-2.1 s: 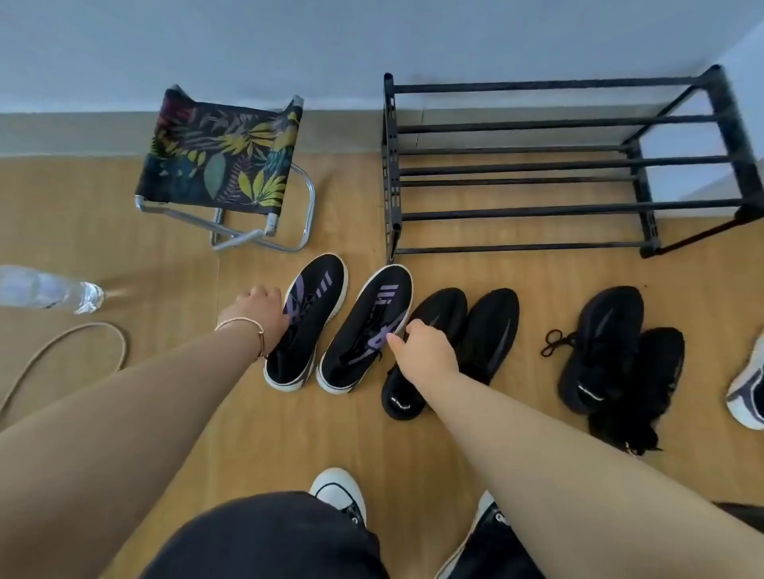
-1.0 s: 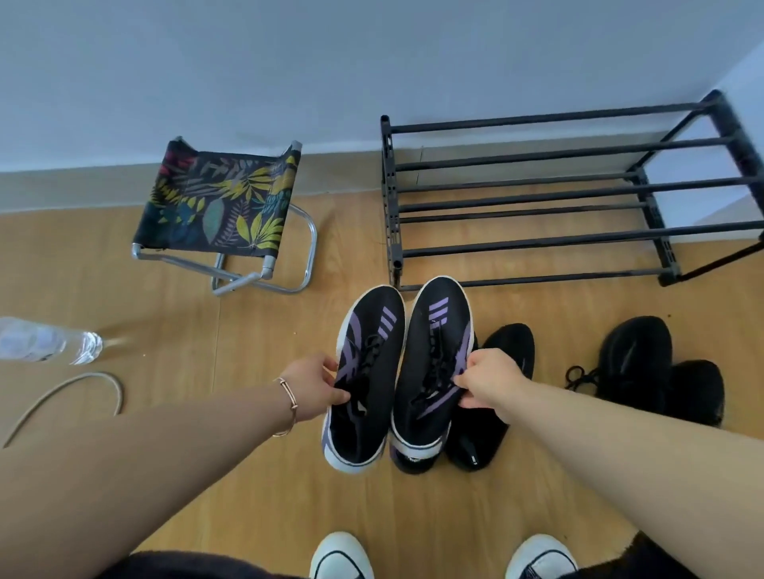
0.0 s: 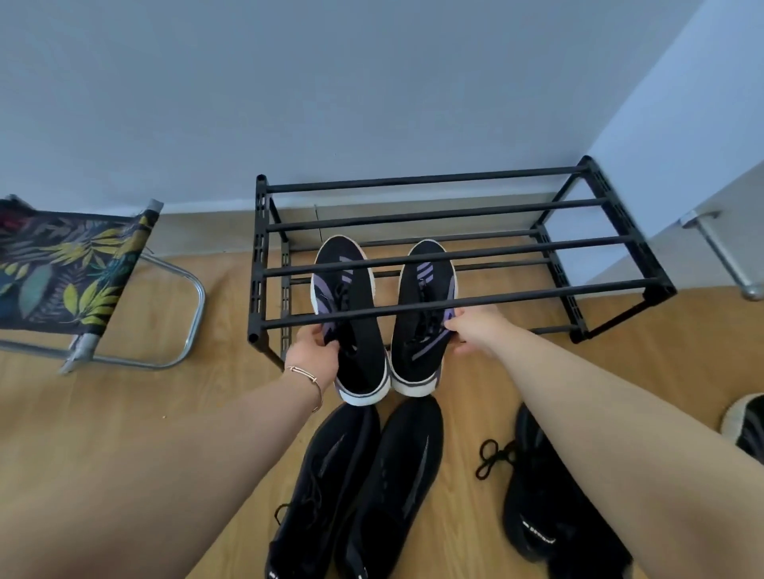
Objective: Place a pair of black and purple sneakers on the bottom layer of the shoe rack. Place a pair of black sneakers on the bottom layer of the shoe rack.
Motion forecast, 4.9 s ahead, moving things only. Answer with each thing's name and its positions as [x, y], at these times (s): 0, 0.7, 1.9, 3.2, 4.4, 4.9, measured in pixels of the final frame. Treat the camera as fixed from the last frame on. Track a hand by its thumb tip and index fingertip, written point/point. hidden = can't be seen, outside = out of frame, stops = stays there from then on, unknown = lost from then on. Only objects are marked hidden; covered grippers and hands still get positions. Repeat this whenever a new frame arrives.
black and purple sneaker: [350, 320] [326, 297] stops
black and purple sneaker: [423, 318] [383, 297] [379, 292] stops
black sneaker: [325, 489] [325, 489] [325, 489] [453, 369] [449, 287] [470, 296]
black sneaker: [395, 487] [395, 487] [395, 487] [544, 403] [505, 284] [500, 279]
left hand: [334, 340]/[326, 331] [309, 311]/[305, 301] [322, 489]/[309, 442] [449, 384]/[422, 359] [447, 297]/[422, 297] [491, 333]/[470, 293]
right hand: [445, 323]/[443, 327] [407, 292]/[406, 301] [404, 526]/[421, 503] [588, 409]/[577, 407] [530, 295]/[530, 305] [545, 344]/[562, 308]

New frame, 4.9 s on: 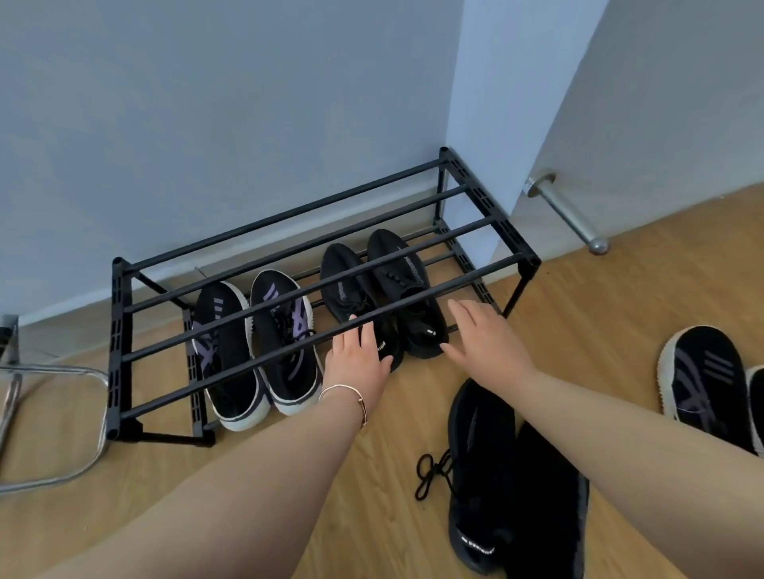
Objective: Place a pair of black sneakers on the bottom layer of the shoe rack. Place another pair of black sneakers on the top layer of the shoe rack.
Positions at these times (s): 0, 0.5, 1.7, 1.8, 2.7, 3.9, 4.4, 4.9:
black sneaker: [481, 472] [481, 472] [483, 464] [484, 465] [354, 326] [181, 315] [175, 313] [175, 313]
black sneaker: [548, 504] [548, 504] [545, 510] [549, 511] [445, 342] [245, 292] [239, 288] [239, 288]
left hand: [388, 350]/[361, 314] [469, 437]/[444, 379] [472, 482]/[455, 425] [471, 485]/[453, 426] [334, 361]/[306, 305] [136, 327]/[121, 301] [135, 283]/[104, 255] [382, 266]/[346, 198]
right hand: [444, 346]/[454, 304] [556, 487]/[588, 435] [575, 527]/[582, 508] [582, 532]/[589, 510] [485, 342]/[489, 313] [253, 276]/[268, 270] [226, 258]/[264, 225] [493, 251]/[528, 193]

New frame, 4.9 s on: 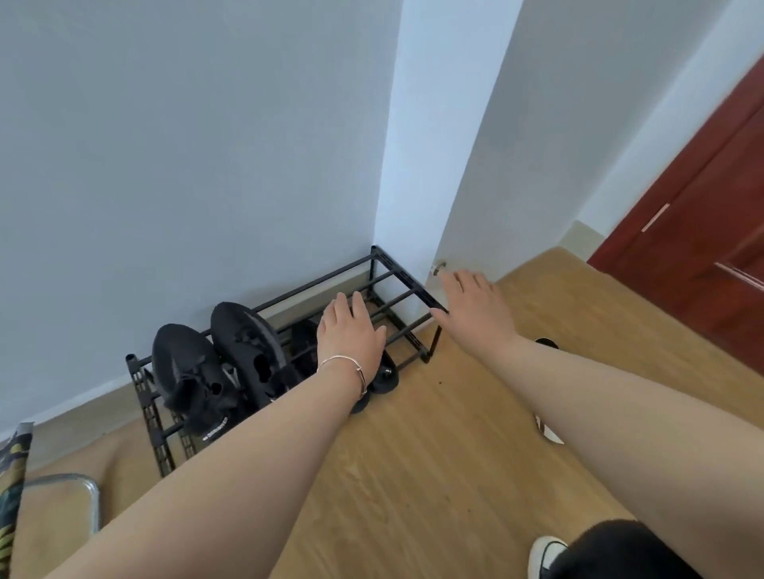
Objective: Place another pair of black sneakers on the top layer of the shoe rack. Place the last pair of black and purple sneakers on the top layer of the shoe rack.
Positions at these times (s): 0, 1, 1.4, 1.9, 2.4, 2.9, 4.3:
black and purple sneaker: [548, 424] [548, 424] [534, 396] [536, 390] [542, 383] [500, 357] [328, 325]
black and purple sneaker: [604, 399] [604, 399] [602, 408] [600, 407] [618, 406] [584, 377] [381, 301]
left hand: [380, 323]/[351, 290] [561, 380]/[535, 368] [555, 393]/[532, 376] [546, 388]/[532, 364] [550, 385]/[531, 356] [500, 366]/[478, 335] [323, 335]/[305, 322]
right hand: [435, 308]/[444, 280] [621, 380]/[633, 383] [605, 395]/[609, 405] [614, 399]/[617, 408] [635, 394]/[636, 403] [601, 358]/[602, 366] [382, 275]/[398, 289]

